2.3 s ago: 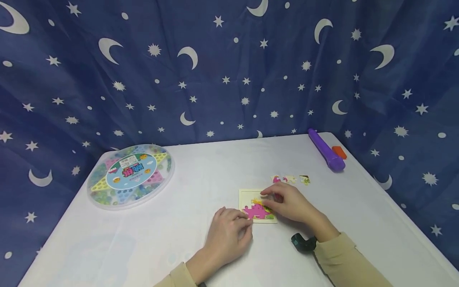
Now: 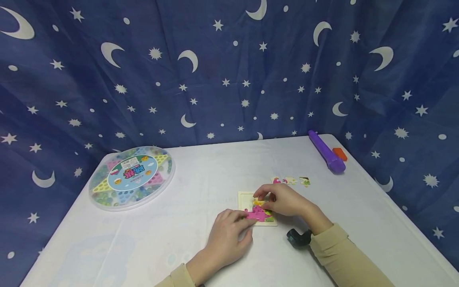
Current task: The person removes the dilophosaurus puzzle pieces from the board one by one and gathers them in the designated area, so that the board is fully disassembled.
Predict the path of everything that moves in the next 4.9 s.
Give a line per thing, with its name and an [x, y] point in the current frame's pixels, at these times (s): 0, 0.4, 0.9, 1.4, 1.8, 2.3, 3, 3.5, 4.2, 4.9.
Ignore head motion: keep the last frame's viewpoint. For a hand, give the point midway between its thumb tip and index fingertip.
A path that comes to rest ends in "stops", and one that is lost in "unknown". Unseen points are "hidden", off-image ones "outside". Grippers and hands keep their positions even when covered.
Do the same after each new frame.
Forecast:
pink and yellow puzzle piece: [258, 206] [259, 205] [258, 206] [259, 203] [266, 197] [280, 195] [295, 197] stops
left hand: [253, 226] [253, 225] [253, 225] [254, 224] [251, 222] [251, 222] [251, 222] [251, 222] [255, 224] [263, 230]
right hand: [257, 203] [258, 203] [261, 206] [260, 201] [265, 192] [279, 188] [293, 191] [292, 189] [282, 190] [269, 207]

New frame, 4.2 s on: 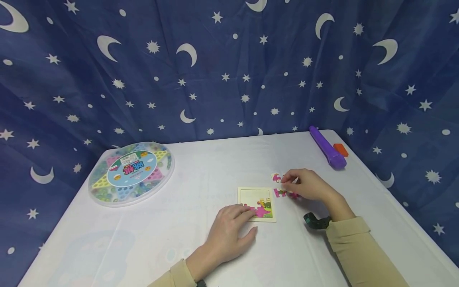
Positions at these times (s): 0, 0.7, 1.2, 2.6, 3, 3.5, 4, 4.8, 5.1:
yellow and green puzzle piece: [265, 204] [265, 204] [264, 204] [271, 195] [289, 187] [305, 190] [311, 191] stops
left hand: [255, 220] [263, 226] [263, 228] [260, 224] [256, 221] stops
right hand: [282, 186] [269, 202] [268, 204] [276, 193] [293, 184] [308, 185] [312, 187] [298, 184] [272, 191]

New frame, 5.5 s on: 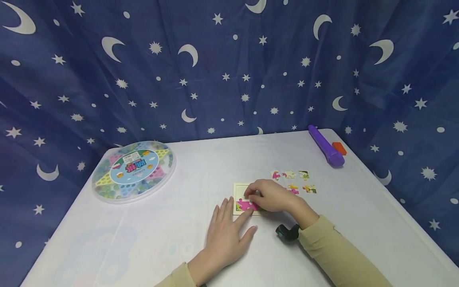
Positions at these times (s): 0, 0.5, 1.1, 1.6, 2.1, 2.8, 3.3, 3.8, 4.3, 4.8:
pink corner puzzle piece with green patch: [241, 205] [242, 206] [242, 205] [242, 205] [248, 201] [274, 195] [282, 202] [283, 203] hidden hidden
green and pink corner puzzle piece: [263, 206] [263, 206] [263, 206] [263, 206] [263, 206] [257, 199] [255, 199] [258, 201] stops
right hand: [247, 199] [244, 199] [244, 200] [242, 200] [248, 195] [273, 191] [281, 196] [281, 197] [262, 196] [254, 203]

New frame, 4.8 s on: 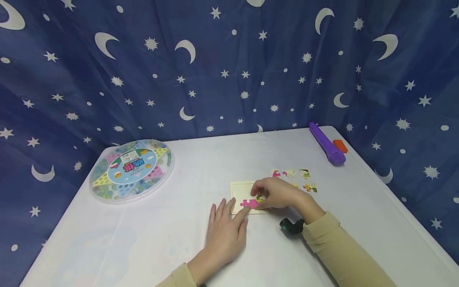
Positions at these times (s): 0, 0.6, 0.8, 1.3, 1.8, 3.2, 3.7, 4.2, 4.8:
pink puzzle piece: [248, 203] [251, 205] [250, 204] [249, 205] [251, 205] [271, 200] [280, 194] [289, 196] [297, 201]
left hand: [248, 214] [248, 208] [247, 204] [247, 205] [246, 201] [242, 208] stops
right hand: [254, 203] [256, 203] [257, 203] [258, 204] [259, 204] [273, 196] [281, 191] [291, 192] [298, 196]

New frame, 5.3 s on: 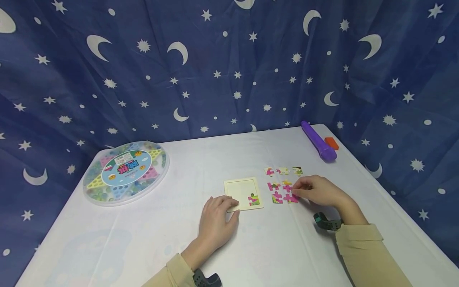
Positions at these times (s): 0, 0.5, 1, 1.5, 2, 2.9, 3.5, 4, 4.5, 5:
green and pink corner puzzle piece: [254, 200] [254, 200] [254, 200] [257, 201] [258, 200] [258, 200] [258, 201] [270, 198] [279, 198] [298, 197]
right hand: [291, 192] [281, 193] [266, 189] [259, 197] [255, 200] [257, 199] [259, 196] [269, 191] [282, 191] [299, 189]

